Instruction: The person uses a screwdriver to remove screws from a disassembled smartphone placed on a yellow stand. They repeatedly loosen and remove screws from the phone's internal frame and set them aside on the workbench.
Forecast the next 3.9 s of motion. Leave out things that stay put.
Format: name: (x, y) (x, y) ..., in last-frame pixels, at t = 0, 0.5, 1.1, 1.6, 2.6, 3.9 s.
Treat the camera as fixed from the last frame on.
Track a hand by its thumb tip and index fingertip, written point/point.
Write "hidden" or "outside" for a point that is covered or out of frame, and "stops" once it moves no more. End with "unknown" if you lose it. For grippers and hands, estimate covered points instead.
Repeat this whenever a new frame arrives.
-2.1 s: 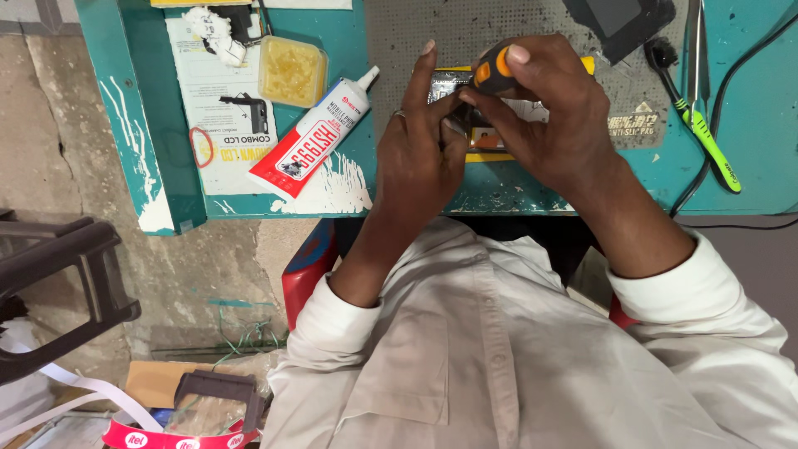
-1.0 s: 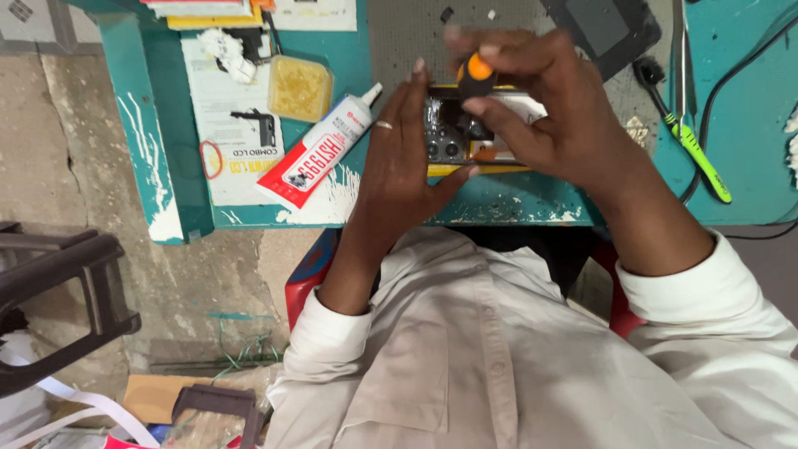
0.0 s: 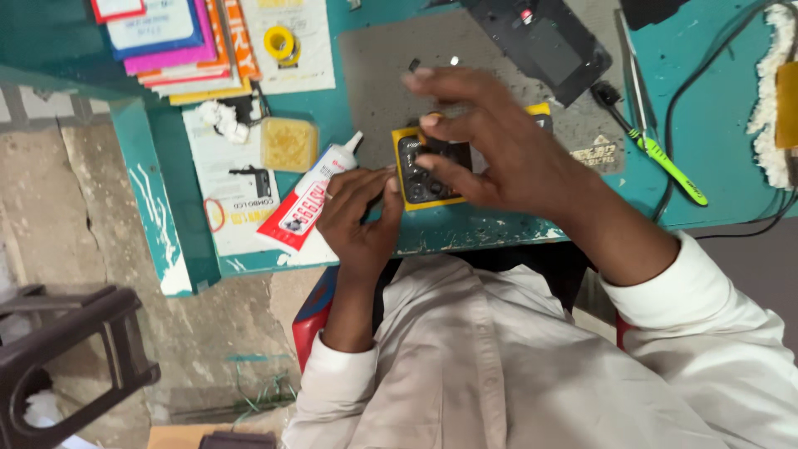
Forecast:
black and orange screwdriver: (433, 132) (392, 57) (336, 24) (346, 20) (367, 4) outside
left hand: (392, 179)/(391, 175) (318, 130)/(323, 132) (307, 111)/(286, 116) (294, 112)/(281, 108) (403, 144)/(323, 43) (402, 125)/(321, 26)
right hand: (434, 168)/(441, 130) (373, 104)/(365, 18) (327, 80)/outside (347, 70)/outside (353, 52)/outside (450, 5)/outside

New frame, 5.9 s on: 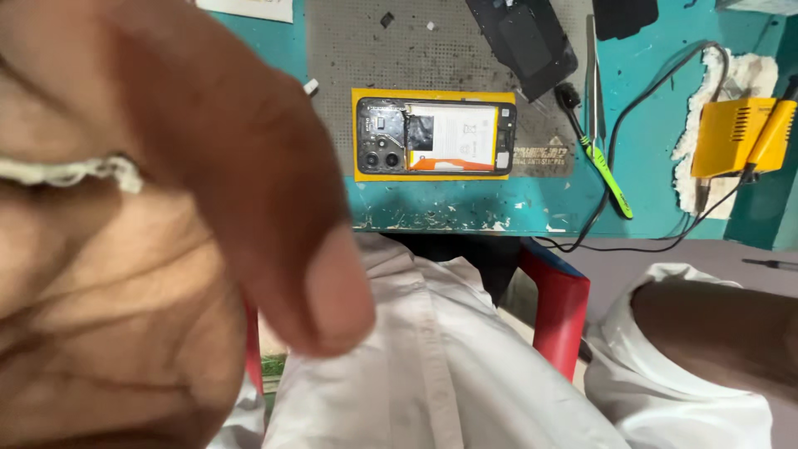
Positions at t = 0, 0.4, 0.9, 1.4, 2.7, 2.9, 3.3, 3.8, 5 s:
black and orange screwdriver: hidden hidden (546, 212) (552, 220) (530, 163) (523, 160) (513, 148) (497, 140) (497, 146)
right hand: outside outside (567, 194)/(556, 169) (569, 205)/(561, 179) (528, 164)/(593, 139) (522, 163)/(587, 148) (502, 158)/(576, 140) (482, 158)/(559, 110) (476, 151)/(578, 127)

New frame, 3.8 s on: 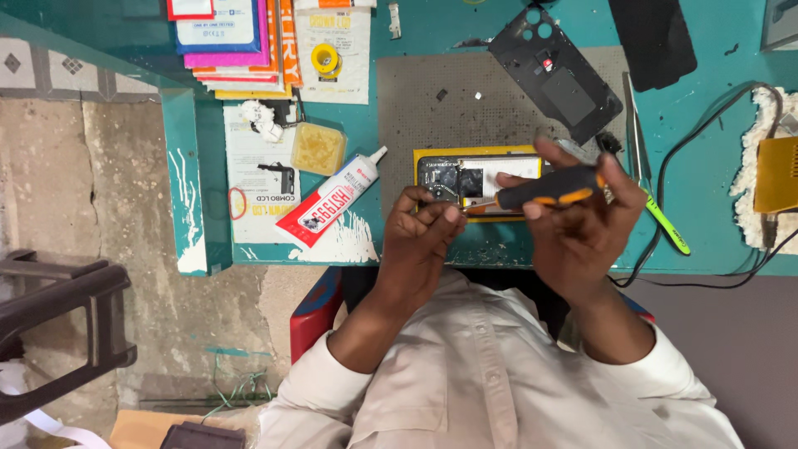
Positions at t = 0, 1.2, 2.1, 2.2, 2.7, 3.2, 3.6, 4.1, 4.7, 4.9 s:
black and orange screwdriver: (541, 191) (541, 196) (539, 174) (526, 175) (475, 198) (477, 201) (477, 200) (470, 195) (474, 196) (460, 194)
left hand: (449, 212)/(432, 199) (438, 204)/(428, 174) (457, 215)/(417, 158) (459, 212)/(427, 161) (444, 218)/(420, 180) (442, 221)/(428, 180) (443, 221)/(422, 181) (443, 224)/(423, 180) (450, 217)/(412, 165) (450, 217)/(420, 167)
right hand: (529, 206)/(596, 165) (523, 200)/(615, 179) (504, 192)/(595, 143) (497, 199)/(570, 157) (466, 209)/(489, 192) (468, 209)/(493, 194) (471, 210)/(492, 191) (470, 211)/(481, 178) (466, 216)/(474, 185) (463, 217)/(476, 190)

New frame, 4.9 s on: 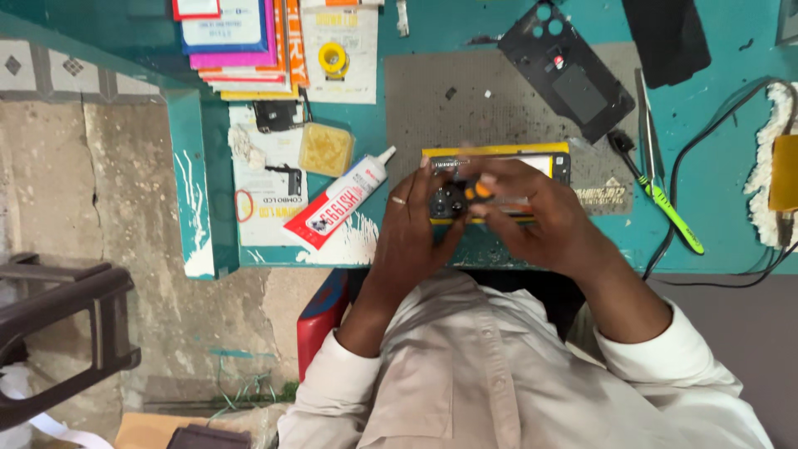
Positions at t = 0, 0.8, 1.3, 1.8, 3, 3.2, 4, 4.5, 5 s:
black and orange screwdriver: (475, 191) (473, 184) (469, 192) (469, 194) (464, 192) (468, 182) (462, 189) (481, 191) (651, 212)
left hand: (462, 216)/(433, 165) (462, 216)/(450, 182) (463, 217)/(448, 181) (458, 218)/(448, 183) (457, 217)/(449, 185) (460, 209)/(450, 179) (458, 215)/(448, 184) (457, 213)/(449, 185) (555, 82)/(553, 76)
right hand: (477, 215)/(493, 187) (470, 216)/(474, 179) (464, 224)/(471, 186) (458, 215)/(465, 184) (451, 210)/(467, 190) (457, 198)/(475, 173) (457, 203)/(468, 186) (474, 209)/(492, 187) (634, 204)/(698, 223)

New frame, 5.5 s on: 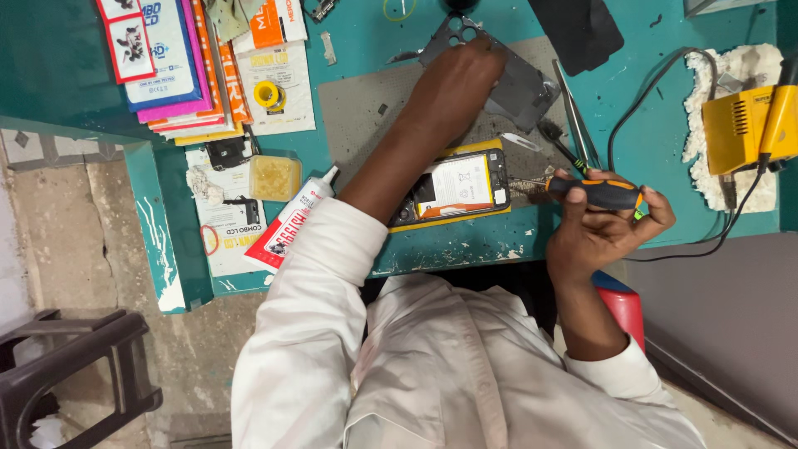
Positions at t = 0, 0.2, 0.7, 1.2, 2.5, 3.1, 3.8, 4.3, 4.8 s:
black and orange screwdriver: (591, 193) (594, 192) (598, 187) (526, 231) (473, 206) (431, 221) (432, 219) (494, 195) (514, 192)
left hand: (485, 75)/(488, 68) (494, 77)/(498, 64) (384, 199)/(359, 191) (435, 256)/(408, 226) (427, 243)/(391, 226) (415, 242)/(383, 210) (418, 243)/(378, 211) (418, 240)/(404, 219) (440, 233)/(431, 215)
right hand: (574, 188)/(640, 195) (578, 188)/(642, 192) (591, 185)/(658, 185) (518, 232)/(580, 216) (462, 224)/(504, 183) (429, 231)/(433, 213) (433, 228)/(438, 210) (479, 209)/(534, 177) (496, 203)/(560, 178)

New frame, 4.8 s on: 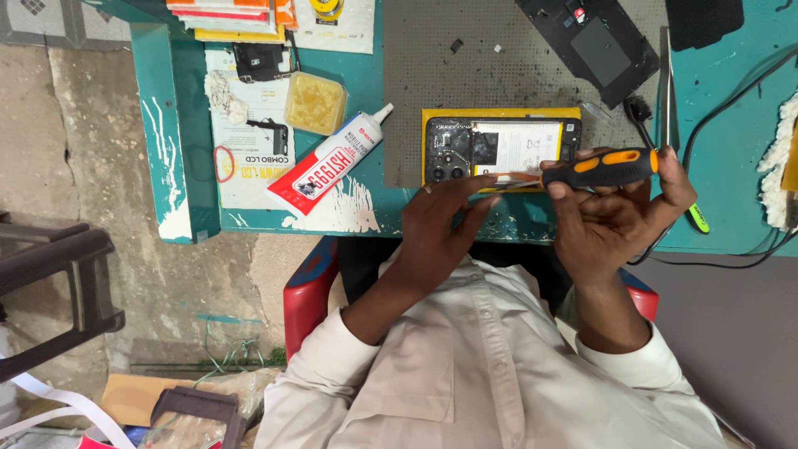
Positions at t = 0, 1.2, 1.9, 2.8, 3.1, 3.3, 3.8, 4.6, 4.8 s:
black and orange screwdriver: (591, 170) (593, 232) (572, 227) (497, 189) (498, 191) (500, 192) (490, 174) (484, 180) (477, 176)
left hand: (495, 201)/(491, 179) (502, 230)/(492, 196) (499, 234)/(492, 198) (458, 201)/(441, 166) (460, 202)/(440, 167) (462, 200)/(446, 166) (472, 192)/(437, 141) (474, 187)/(431, 114) (468, 190)/(432, 118)
right hand: (561, 178)/(657, 162) (559, 234)/(662, 243) (545, 242)/(627, 220) (485, 200)/(520, 180) (486, 199)/(520, 184) (487, 201)/(520, 186) (498, 200)/(501, 172) (469, 201)/(472, 166) (470, 200)/(467, 159)

